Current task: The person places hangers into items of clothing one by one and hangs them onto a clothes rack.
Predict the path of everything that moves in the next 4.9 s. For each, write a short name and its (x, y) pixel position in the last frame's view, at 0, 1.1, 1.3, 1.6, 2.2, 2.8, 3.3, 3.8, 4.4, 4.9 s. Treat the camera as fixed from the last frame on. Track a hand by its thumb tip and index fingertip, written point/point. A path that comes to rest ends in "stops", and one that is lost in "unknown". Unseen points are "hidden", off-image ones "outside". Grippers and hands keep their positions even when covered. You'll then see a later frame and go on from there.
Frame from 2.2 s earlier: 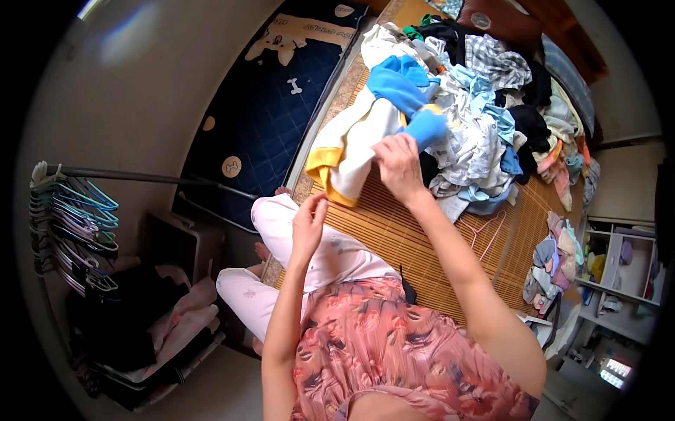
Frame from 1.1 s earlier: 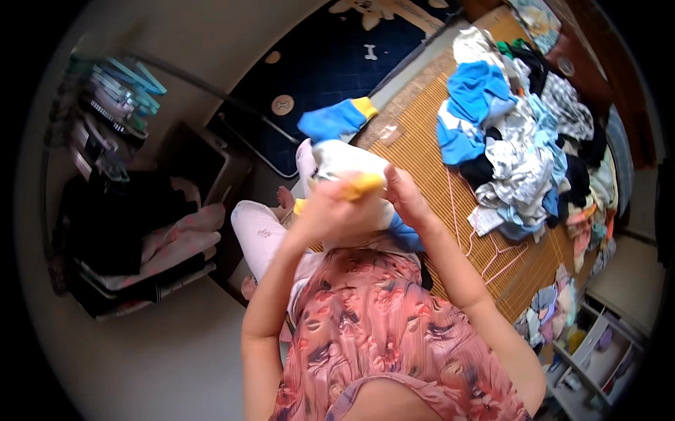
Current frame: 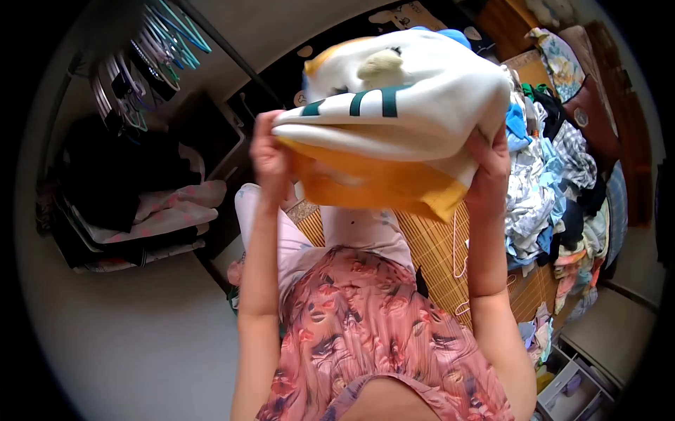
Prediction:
white sweatshirt with blue sleeves and yellow trim: (390, 116) (355, 221) (354, 219) (349, 218) (355, 222) (352, 220) (352, 220) (352, 220) (360, 220) (303, 196)
pink wire hanger: (463, 228) (463, 228) (463, 228) (460, 234) (416, 213) (413, 212) (413, 211) (387, 209) (391, 166) (372, 110)
black garment: (482, 198) (482, 198) (482, 198) (482, 198) (463, 178) (455, 170) (451, 171) (447, 179) stops
left hand: (291, 130)/(290, 117) (401, 232)/(407, 220) (400, 233)/(405, 221) (398, 228)/(402, 217) (385, 198)/(388, 188) (391, 194)/(396, 195) (404, 195)/(408, 198) (377, 204)/(389, 207) (314, 206)/(301, 198) (221, 202)/(214, 186)
right hand: (468, 133)/(476, 94) (434, 239)/(442, 227) (460, 244)/(477, 234) (468, 237)/(477, 231) (428, 235)/(432, 224) (453, 198)/(448, 177) (437, 189)/(433, 176) (426, 190)/(409, 185) (379, 179)/(375, 163) (398, 138)/(395, 125)

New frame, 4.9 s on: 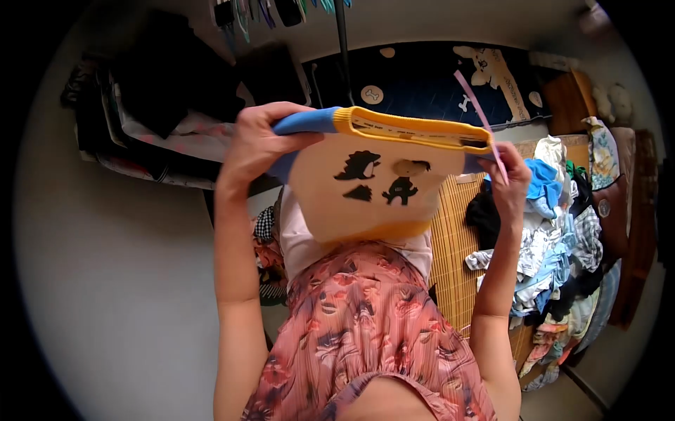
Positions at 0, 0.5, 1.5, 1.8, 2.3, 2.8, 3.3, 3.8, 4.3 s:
white sweatshirt with blue sleeves and yellow trim: (374, 174) (366, 217) (357, 207) (361, 203) (351, 207) (355, 208) (360, 207) (361, 207) (356, 119)
pink wire hanger: (483, 126) (424, 193) (369, 184) (376, 194) (371, 188) (363, 191) (343, 186) (318, 172) (303, 67)
left hand: (316, 139)/(315, 121) (317, 225)/(310, 217) (323, 221)/(325, 209) (339, 222)/(339, 210) (301, 233)/(293, 215) (326, 228)/(317, 227) (321, 209)/(319, 201) (305, 188)/(305, 182) (283, 89)/(277, 73)
right hand: (482, 159)/(484, 147) (433, 223)/(433, 215) (388, 197)/(388, 193) (353, 217)/(352, 208) (371, 200)/(372, 197) (359, 206)/(361, 201) (406, 166)/(399, 160) (410, 184)/(407, 179) (434, 70)/(428, 53)

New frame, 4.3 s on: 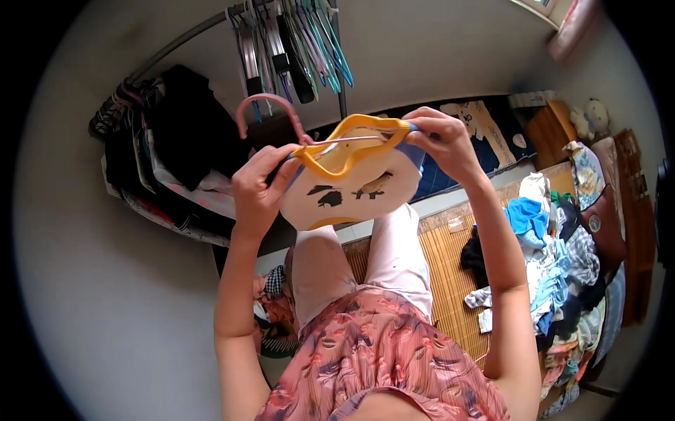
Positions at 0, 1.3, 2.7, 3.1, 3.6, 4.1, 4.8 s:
white sweatshirt with blue sleeves and yellow trim: (350, 181) (335, 166) (318, 172) (313, 177) (309, 179) (303, 177) (271, 171)
pink wire hanger: (312, 144) (371, 120) (312, 124) (308, 136) (298, 136) (271, 136) (225, 116)
left hand: (299, 160)/(294, 148) (265, 167)/(265, 161) (266, 146)/(266, 146) (272, 162)/(269, 154) (242, 175)/(241, 166) (259, 143)/(261, 138) (220, 111)/(223, 114)
right hand: (403, 138)/(398, 127) (412, 125)/(405, 123) (372, 129)/(367, 127) (308, 132)/(297, 134) (301, 130)/(293, 135) (283, 149)/(271, 128) (261, 163)/(252, 144)

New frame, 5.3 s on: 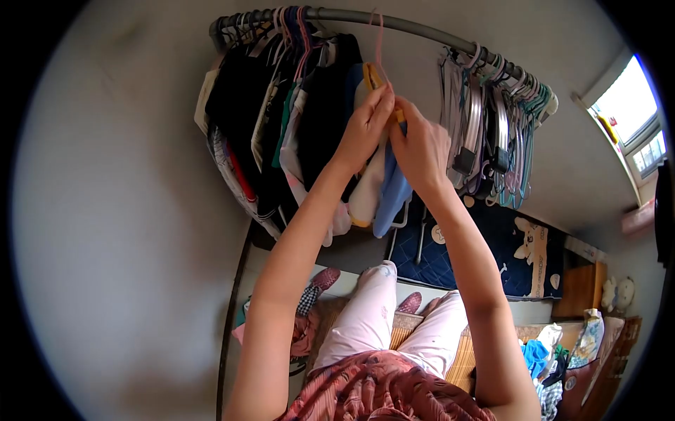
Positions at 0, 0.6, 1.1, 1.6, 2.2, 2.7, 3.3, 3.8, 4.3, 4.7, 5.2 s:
white sweatshirt with blue sleeves and yellow trim: (378, 168) (344, 157) (321, 188) stops
pink wire hanger: (381, 74) (333, 75) hidden hidden hidden hidden hidden hidden hidden hidden hidden
black-and-white checkered pants: (308, 298) (308, 298) (308, 298) (308, 298) (287, 278) (273, 282) (301, 300) (366, 318) (378, 301) (354, 294) (342, 291)
bundle of clothes with peach tulle dress: (301, 332) (301, 332) (301, 332) (301, 332) (269, 294) (270, 303) (270, 303) (270, 303) (271, 298) (274, 299) (266, 304)
left hand: (391, 94)/(395, 85) (334, 91)/(332, 82) (267, 221)/(271, 215) (309, 307)/(305, 297) (287, 285)/(280, 281) (269, 294)/(267, 292) (296, 312)/(291, 298) (322, 308)/(314, 296) (302, 295)/(288, 288) (298, 301)/(293, 296) (258, 327)/(256, 314)
right hand: (396, 121)/(400, 101) (334, 104)/(336, 83) (305, 250)/(301, 237) (317, 307)/(313, 301) (315, 305)/(312, 300) (326, 302)/(322, 296) (318, 320)/(315, 301) (431, 303)/(432, 294) (414, 306)/(424, 298) (361, 307)/(366, 302) (344, 298)/(358, 283)

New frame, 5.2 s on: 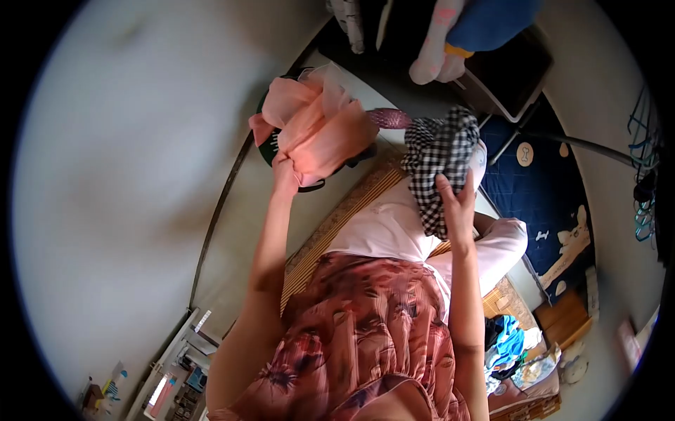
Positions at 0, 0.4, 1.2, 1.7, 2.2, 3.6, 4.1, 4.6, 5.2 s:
black-and-white checkered pants: (441, 163) (444, 127) (567, 276) hidden hidden (475, 314) (521, 349) (493, 296) (496, 315)
bundle of clothes with peach tulle dress: (316, 128) (349, 168) (489, 250) (507, 377) outside (488, 382) stops
left hand: (294, 155)/(298, 138) (460, 265)/(453, 271) (438, 217)/(447, 199) (536, 342)/(537, 347) outside (477, 294)/(491, 296) (542, 316)/(553, 334) (492, 302)/(494, 311) (515, 280)/(522, 285)
right hand: (439, 175)/(458, 162) (408, 220)/(443, 177) (522, 340)/(529, 322) outside outside (451, 339)/(457, 344) (475, 375)/(483, 376) (471, 310)/(478, 307) (475, 336)/(486, 336)

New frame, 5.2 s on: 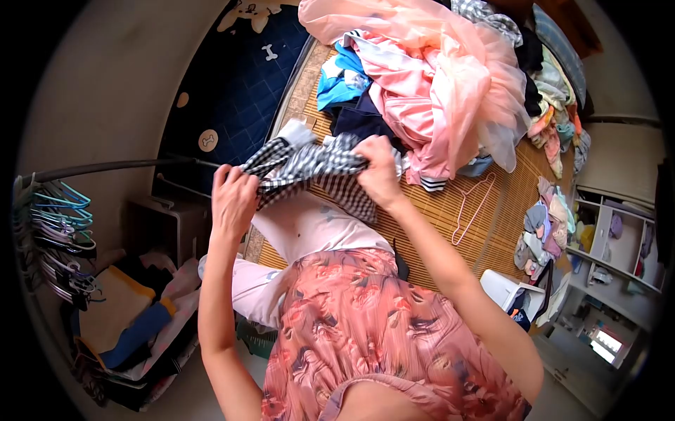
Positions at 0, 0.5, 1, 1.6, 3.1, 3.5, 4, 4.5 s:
pink wire hanger: (472, 206) (472, 206) (474, 198) (459, 204) (266, 241) (259, 229) (256, 279) (257, 272)
black-and-white checkered pants: (316, 166) (323, 196) (333, 202) (307, 208) (278, 233) (276, 225) (278, 236) (287, 237)
left hand: (257, 193)/(253, 182) (303, 202)/(291, 176) (343, 196)/(336, 175) (296, 212)/(286, 196) (241, 246)/(239, 244) (226, 236)/(238, 227) (270, 217)/(250, 200) (284, 227)/(277, 214)
right hand: (363, 166)/(354, 154) (389, 191)/(380, 190) (449, 202)/(461, 199) (428, 182)/(435, 176) (305, 199)/(305, 194) (302, 198)/(301, 190) (288, 249)/(281, 242) (291, 236)/(285, 228)

